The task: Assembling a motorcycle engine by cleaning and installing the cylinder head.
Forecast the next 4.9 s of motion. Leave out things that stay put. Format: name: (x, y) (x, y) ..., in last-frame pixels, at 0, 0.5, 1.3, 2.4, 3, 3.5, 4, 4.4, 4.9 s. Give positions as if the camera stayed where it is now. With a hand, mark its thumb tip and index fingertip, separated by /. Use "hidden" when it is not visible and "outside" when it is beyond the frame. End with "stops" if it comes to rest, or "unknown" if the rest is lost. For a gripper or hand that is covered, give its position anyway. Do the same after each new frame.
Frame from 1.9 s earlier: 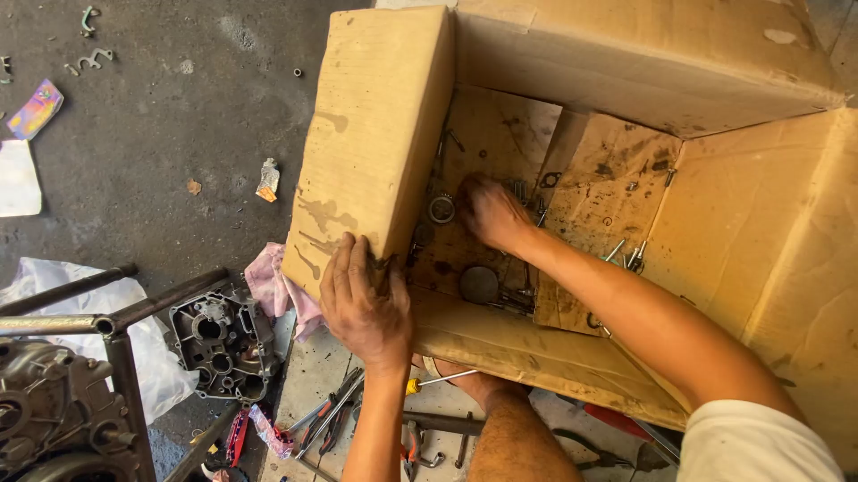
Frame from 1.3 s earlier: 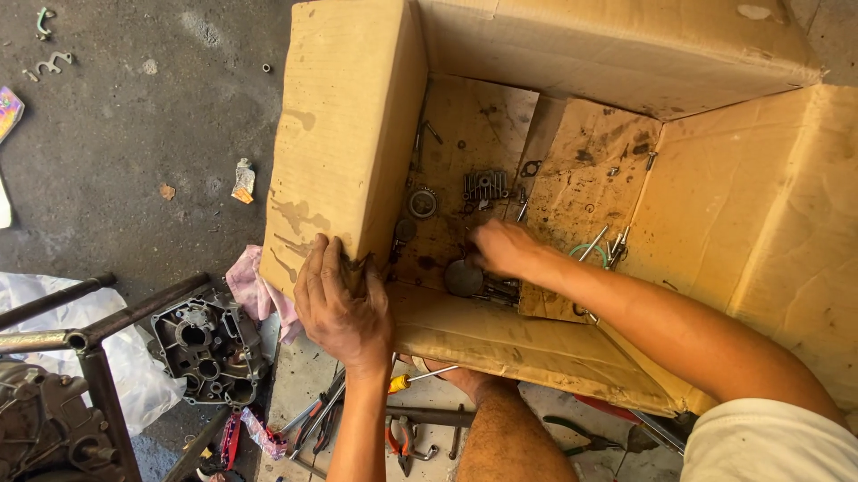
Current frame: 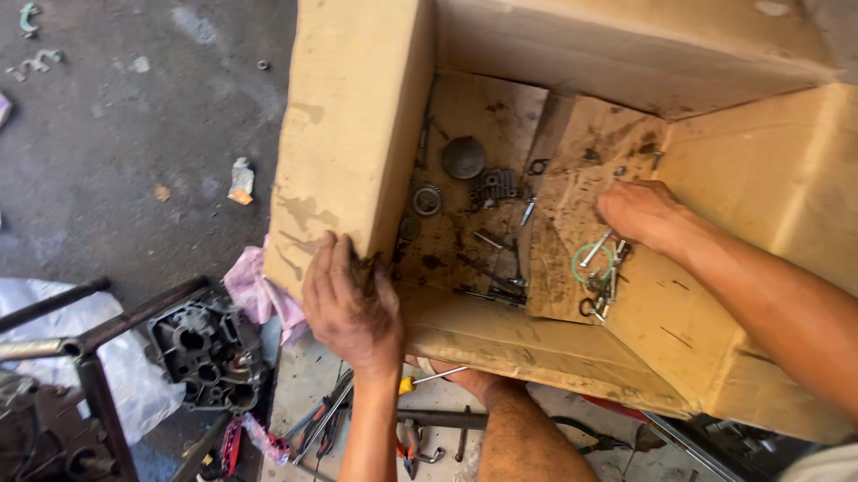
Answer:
long dark bolt: hidden hidden (598, 265) (598, 265) (598, 265) (583, 271) (606, 214) (586, 234) (592, 231)
green ring gasket: (591, 262) (591, 262) (591, 262) (591, 262) (591, 262) (576, 255) (571, 238) stops
left hand: (380, 263)/(347, 236) (373, 258)/(343, 231) (375, 258)/(342, 233) (373, 246)/(343, 224) (374, 245)/(344, 223) (373, 244)/(345, 224) (367, 246)/(343, 223) stops
right hand: (608, 213)/(614, 228) (586, 255)/(594, 267) (613, 210)/(622, 226) (583, 288)/(582, 296) (604, 206)/(602, 204) (603, 248)/(609, 253) (608, 246)/(615, 257) (618, 242)/(619, 249) (588, 199)/(585, 195)

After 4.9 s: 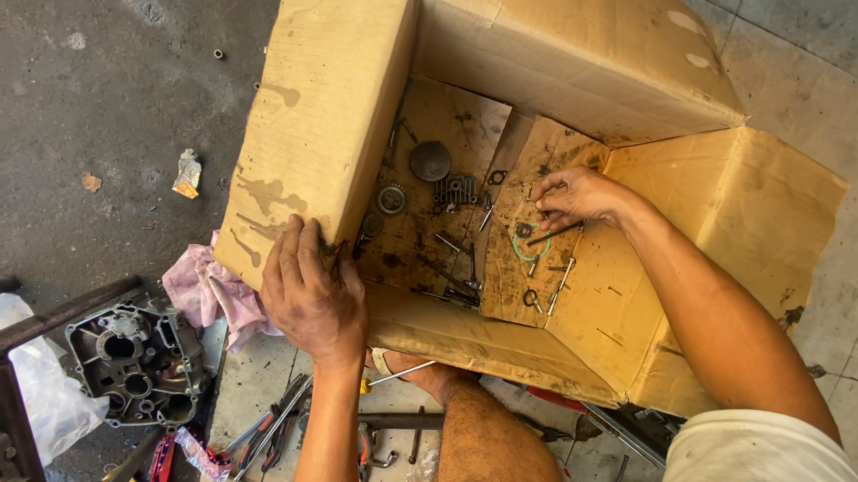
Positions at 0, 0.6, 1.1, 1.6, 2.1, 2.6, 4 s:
left hand: (340, 248)/(314, 221) (341, 247)/(313, 225) (345, 261)/(312, 222) (310, 243)/(292, 230) (304, 470)/(298, 458) outside outside
right hand: (544, 208)/(540, 204) (542, 222)/(541, 218) (530, 224)/(538, 210) unknown

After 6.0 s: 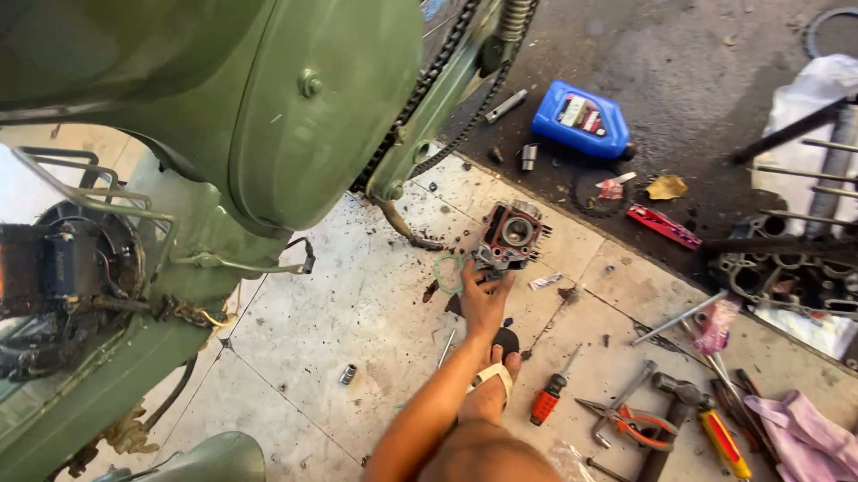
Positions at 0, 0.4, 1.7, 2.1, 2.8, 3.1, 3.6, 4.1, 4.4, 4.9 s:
cylinder head: (512, 236) (531, 225) stops
left hand: (516, 277)/(472, 263) (505, 286)/(488, 256) (552, 356)/(558, 330) (649, 347)/(654, 332) outside outside outside outside outside outside/(857, 267)

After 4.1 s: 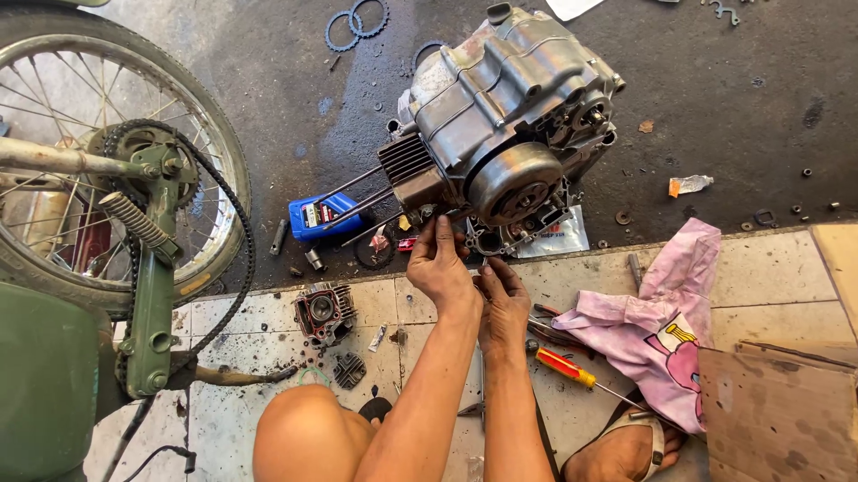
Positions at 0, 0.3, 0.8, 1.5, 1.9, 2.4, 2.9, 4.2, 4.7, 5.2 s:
left hand: (442, 220)/(439, 220) (445, 220)/(439, 220) (445, 213)/(443, 225) (446, 209)/(448, 222) (445, 209)/(447, 224) (454, 209)/(453, 223) (464, 198)/(471, 216) (783, 389)/(807, 416) (596, 277)/(596, 278) (493, 221)/(500, 230)
right hand: (487, 268)/(493, 261) (489, 267)/(495, 261) (494, 272)/(498, 265) (495, 274)/(498, 269) (529, 295)/(535, 287) (515, 313)/(519, 310) (517, 314)/(517, 308) (386, 252)/(385, 237) (513, 304)/(515, 323) (585, 250)/(574, 243)

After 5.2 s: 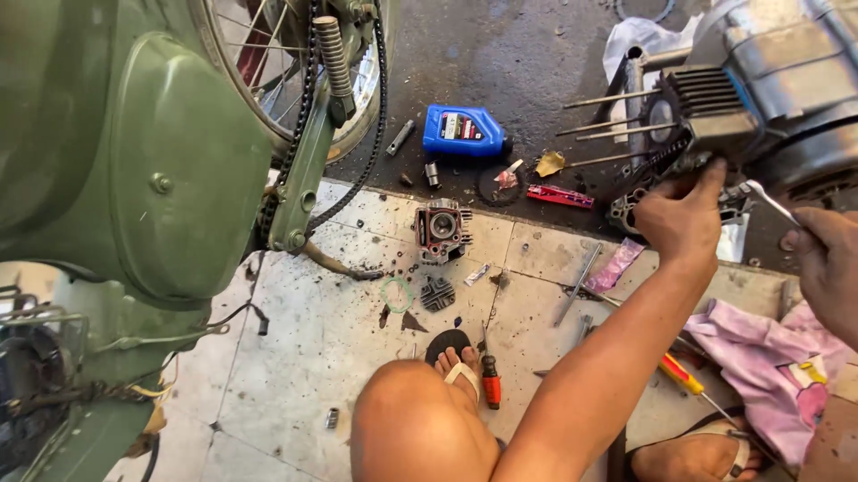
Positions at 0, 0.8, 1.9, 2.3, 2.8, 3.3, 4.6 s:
silver ring wrench: (778, 205) (773, 184) (718, 217) (759, 184) (788, 146) (795, 122) (723, 216)
left hand: (713, 167)/(700, 183) (714, 172)/(701, 178) (699, 183)/(691, 190) (715, 177)/(720, 179) (707, 177)/(721, 178) (711, 174)/(719, 172) (704, 182)/(706, 176)
right hand: (792, 238)/(779, 226) (797, 214)/(809, 208) (724, 252)/(737, 249) (792, 216)/(809, 227) (809, 129)/(831, 92) outside (734, 264)/(754, 257)

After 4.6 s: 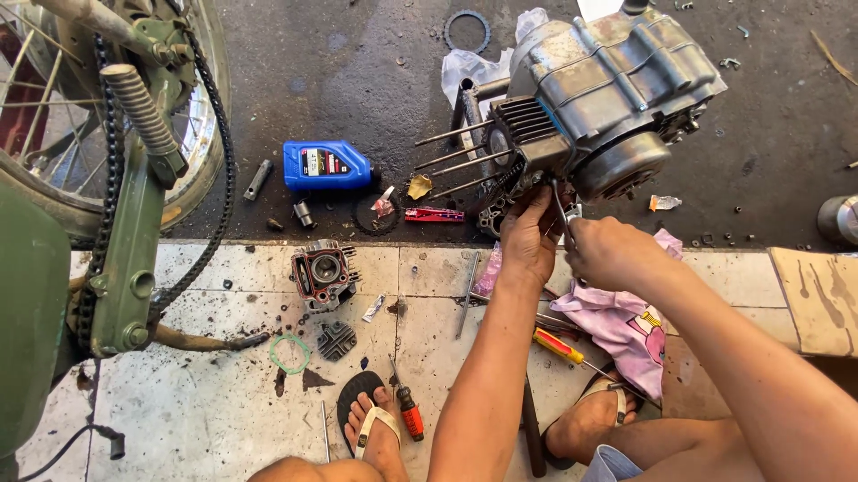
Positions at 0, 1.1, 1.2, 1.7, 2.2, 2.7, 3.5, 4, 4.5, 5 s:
silver ring wrench: (564, 220) (612, 243) (611, 243) (602, 240) (601, 238) (599, 237) (596, 234) (600, 231) (600, 220) (591, 204)
left hand: (544, 193)/(544, 187) (555, 186)/(552, 194) (554, 181)/(553, 195) (555, 178)/(543, 188) (552, 177)/(542, 186) (551, 180)/(539, 187) (552, 181)/(540, 188) (554, 182)/(540, 187) (549, 184)/(541, 187) (542, 190)/(542, 192)
right hand: (581, 260)/(593, 250) (651, 280)/(652, 273) (652, 280)/(652, 273) (637, 276)/(644, 270) (636, 272)/(646, 267) (634, 272)/(643, 266) (631, 268)/(639, 261) (633, 264)/(642, 258) (634, 251)/(645, 250) (644, 227)/(640, 235)

